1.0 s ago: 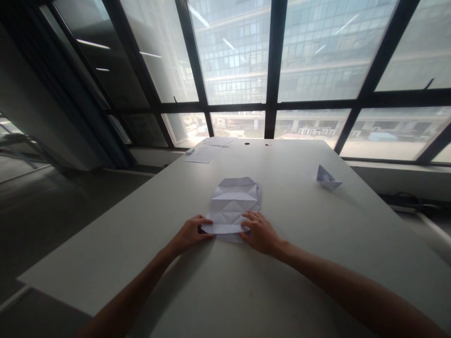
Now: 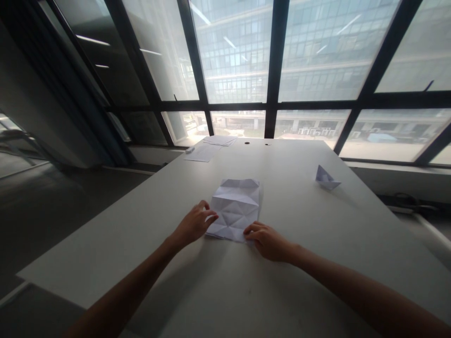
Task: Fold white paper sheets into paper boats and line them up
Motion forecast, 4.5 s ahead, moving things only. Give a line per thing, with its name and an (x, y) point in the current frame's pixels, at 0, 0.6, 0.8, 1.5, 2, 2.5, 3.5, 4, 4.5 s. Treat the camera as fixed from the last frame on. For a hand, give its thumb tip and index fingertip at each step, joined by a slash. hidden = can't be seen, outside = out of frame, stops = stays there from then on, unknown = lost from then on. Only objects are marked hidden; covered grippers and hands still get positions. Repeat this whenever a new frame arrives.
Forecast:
white origami boat paper: (326, 179) (326, 179) (326, 179) (328, 178) (312, 184) (295, 204) (291, 202) (287, 204) (294, 200)
left hand: (218, 217)/(219, 216) (252, 203)/(250, 191) (254, 203)/(250, 191) (252, 193)/(248, 180) (275, 190)/(278, 188) (284, 197)/(285, 198) (276, 189)/(275, 192) (268, 184)/(265, 187) (276, 189)/(273, 185)
right hand: (258, 241)/(244, 245) (251, 201)/(245, 196) (249, 194)/(246, 188) (331, 185)/(335, 177) (330, 191)/(327, 190) (315, 204)/(311, 205) (310, 210)/(307, 206) (311, 207)/(308, 209) (320, 200)/(318, 206)

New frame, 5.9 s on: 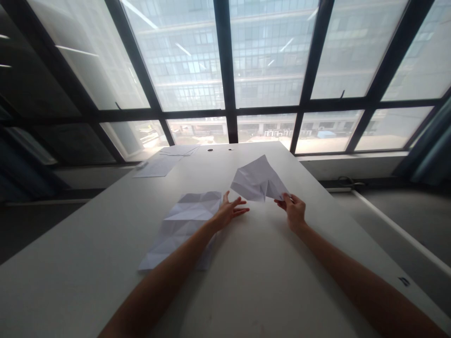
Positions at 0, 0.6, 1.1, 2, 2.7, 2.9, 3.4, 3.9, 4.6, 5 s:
white origami boat paper: (259, 180) (256, 184) (262, 189) (260, 206) (260, 200) (261, 200) (276, 212) (263, 225) (260, 218) (261, 215)
left hand: (239, 196)/(230, 191) (242, 198)/(242, 201) (242, 200)/(243, 193) (243, 196)/(230, 185) (234, 195)/(229, 192) (235, 201)/(229, 191) (249, 215)/(251, 206) (255, 225)/(259, 211) (246, 213)/(250, 205) (252, 221)/(255, 207)
right hand: (283, 192)/(282, 196) (273, 198)/(272, 201) (284, 196)/(284, 198) (282, 201)/(281, 204) (291, 196)/(290, 198) (294, 193)/(293, 195) (300, 190)/(301, 194) (282, 198)/(279, 191) (261, 214)/(262, 203) (266, 210)/(263, 200)

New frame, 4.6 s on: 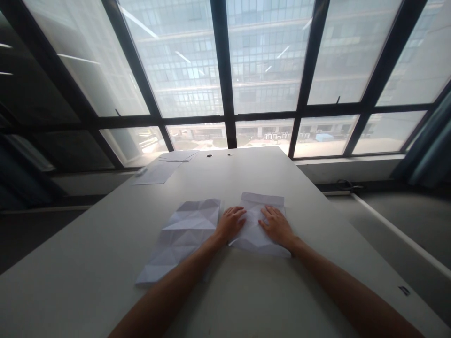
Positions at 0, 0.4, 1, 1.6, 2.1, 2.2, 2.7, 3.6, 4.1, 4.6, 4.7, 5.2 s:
left hand: (246, 220)/(249, 211) (252, 228)/(255, 214) (252, 230)/(255, 215) (252, 228)/(255, 214) (252, 224)/(252, 210) (251, 224)/(252, 210) (243, 221)/(253, 211) (261, 225)/(262, 217) (260, 223)/(265, 213) (255, 230)/(258, 216) stops
right hand: (261, 220)/(261, 209) (265, 217)/(263, 207) (266, 224)/(264, 213) (266, 221)/(263, 211) (256, 233)/(251, 217) (257, 232)/(253, 216) (250, 247)/(248, 216) (262, 221)/(263, 208) (260, 226)/(261, 210) (260, 227)/(255, 213) stops

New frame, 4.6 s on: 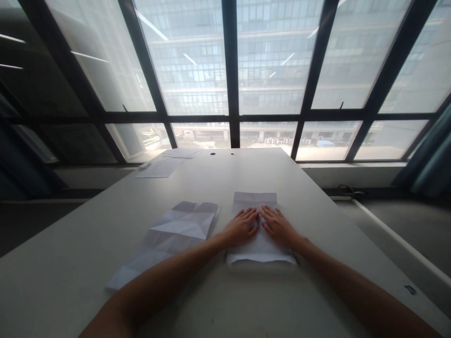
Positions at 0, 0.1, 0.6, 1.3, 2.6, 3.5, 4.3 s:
right hand: (263, 224)/(258, 210) (264, 223)/(259, 210) (261, 224)/(258, 210) (263, 223)/(261, 208) (273, 209)/(273, 201) (265, 217)/(262, 206) (263, 219)/(263, 207)

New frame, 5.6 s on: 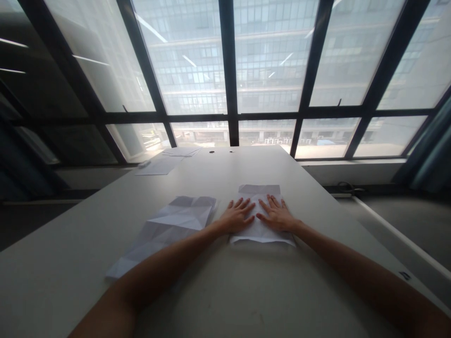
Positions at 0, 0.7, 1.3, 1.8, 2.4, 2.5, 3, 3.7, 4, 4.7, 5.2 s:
right hand: (257, 214)/(260, 199) (276, 207)/(267, 186) (265, 210)/(259, 201) (267, 207)/(266, 199) (267, 207)/(266, 199) (267, 207)/(266, 198) (267, 208)/(266, 199) (264, 207)/(260, 196) (262, 214)/(259, 204) (268, 206)/(267, 198) (264, 209)/(258, 199)

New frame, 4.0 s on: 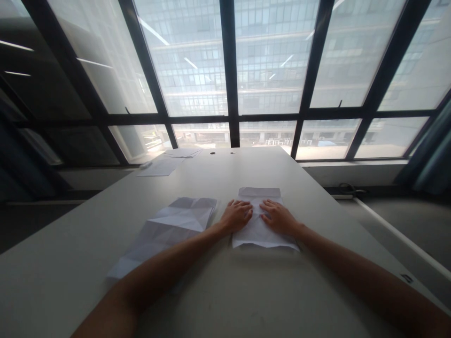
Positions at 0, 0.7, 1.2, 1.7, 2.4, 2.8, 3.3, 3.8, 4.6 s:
right hand: (263, 216)/(259, 205) (269, 207)/(267, 199) (265, 211)/(259, 200) (265, 211)/(263, 204) (260, 224)/(249, 206) (265, 215)/(259, 204) (272, 200)/(270, 191) (265, 210)/(265, 200) (266, 212)/(263, 203)

